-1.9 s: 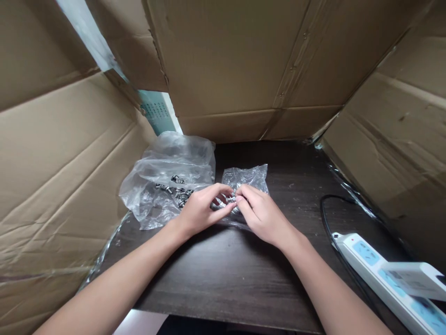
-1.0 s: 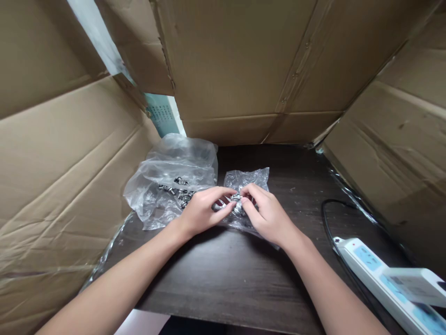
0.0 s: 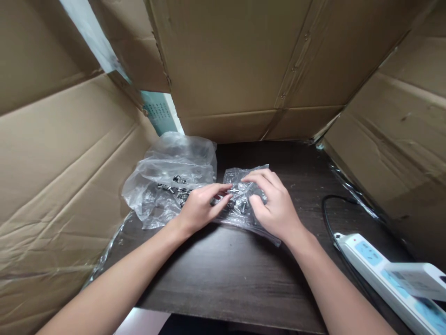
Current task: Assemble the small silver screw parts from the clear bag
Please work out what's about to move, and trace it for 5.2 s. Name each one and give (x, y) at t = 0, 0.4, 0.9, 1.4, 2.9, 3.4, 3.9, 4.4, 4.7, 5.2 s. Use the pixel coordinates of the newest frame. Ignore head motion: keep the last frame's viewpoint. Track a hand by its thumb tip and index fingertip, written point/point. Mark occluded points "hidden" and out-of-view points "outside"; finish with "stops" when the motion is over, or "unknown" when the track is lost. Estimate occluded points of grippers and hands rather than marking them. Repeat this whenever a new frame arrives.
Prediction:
right hand: (254, 195)/(240, 187) (249, 199)/(233, 188) (250, 199)/(238, 205) (254, 193)/(238, 181) (252, 196)/(235, 185) (249, 196)/(234, 186) (249, 198)/(238, 203) (249, 199)/(236, 200) (248, 199)/(238, 206) (250, 194)/(238, 190)

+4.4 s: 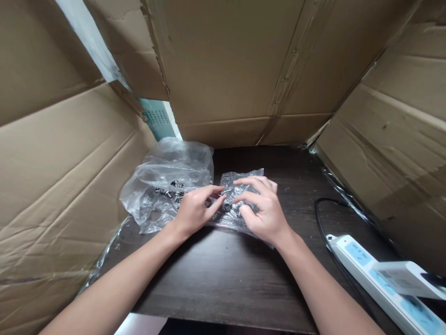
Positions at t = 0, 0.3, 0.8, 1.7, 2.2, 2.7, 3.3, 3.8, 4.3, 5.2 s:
left hand: (224, 197)/(225, 190) (224, 198)/(225, 191) (225, 199)/(226, 191) (226, 201)/(227, 192) (226, 202)/(228, 193) (229, 205)/(230, 196) stops
right hand: (244, 202)/(232, 203) (243, 203)/(233, 209) (245, 198)/(233, 194) (246, 198)/(232, 189) (239, 197)/(232, 197) (237, 199)/(235, 203) (235, 198)/(236, 206) (235, 196)/(240, 208) (234, 197)/(236, 206) (233, 202)/(231, 194)

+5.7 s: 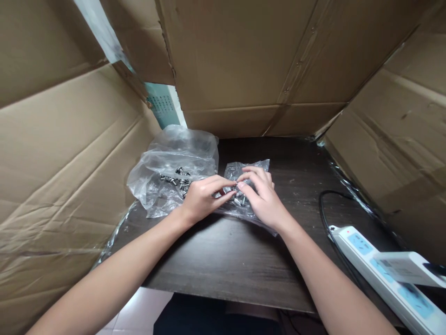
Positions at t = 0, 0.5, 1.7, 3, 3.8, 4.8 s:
right hand: (240, 186)/(237, 185) (240, 184)/(237, 190) (248, 192)/(236, 173) (241, 195)/(236, 195) (239, 186)/(235, 190) (240, 195)/(240, 172)

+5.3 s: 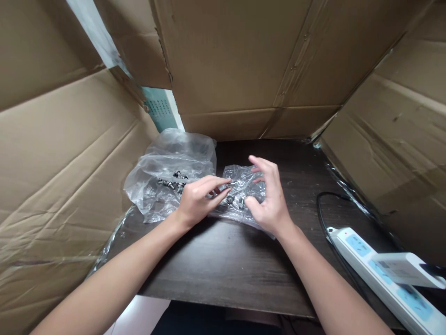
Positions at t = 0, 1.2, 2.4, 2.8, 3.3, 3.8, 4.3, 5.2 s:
right hand: (248, 196)/(240, 171) (249, 190)/(243, 191) (252, 198)/(237, 182) (255, 197)/(245, 198) (250, 193)/(237, 175) (248, 194)/(238, 192) (247, 187)/(240, 192) (240, 188)/(239, 196)

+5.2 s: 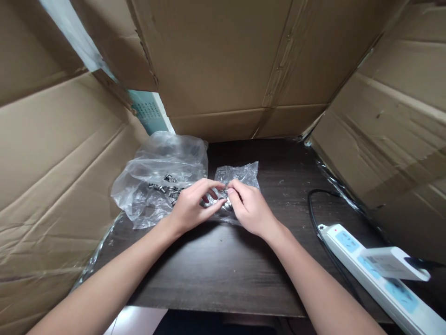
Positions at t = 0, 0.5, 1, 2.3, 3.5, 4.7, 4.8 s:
small silver screw with nut: (226, 192) (222, 195) (221, 199) (223, 192) (218, 185) stops
left hand: (223, 200)/(224, 189) (218, 200)/(220, 197) (221, 203)/(213, 212) (220, 197)/(216, 203) (215, 191)/(215, 196) stops
right hand: (230, 189)/(230, 198) (226, 194)/(228, 204) (224, 193)/(235, 207) (232, 193)/(226, 193) (234, 200)/(222, 188) (235, 200)/(220, 188) (237, 202)/(228, 205)

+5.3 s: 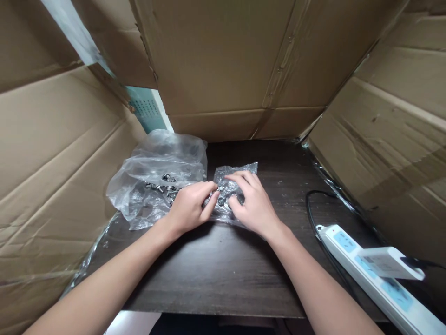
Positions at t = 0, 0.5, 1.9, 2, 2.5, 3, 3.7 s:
right hand: (235, 197)/(224, 182) (239, 198)/(223, 187) (241, 196)/(230, 206) (241, 196)/(226, 197) (238, 197)/(220, 186) (238, 196)/(226, 189) (234, 193)/(225, 192)

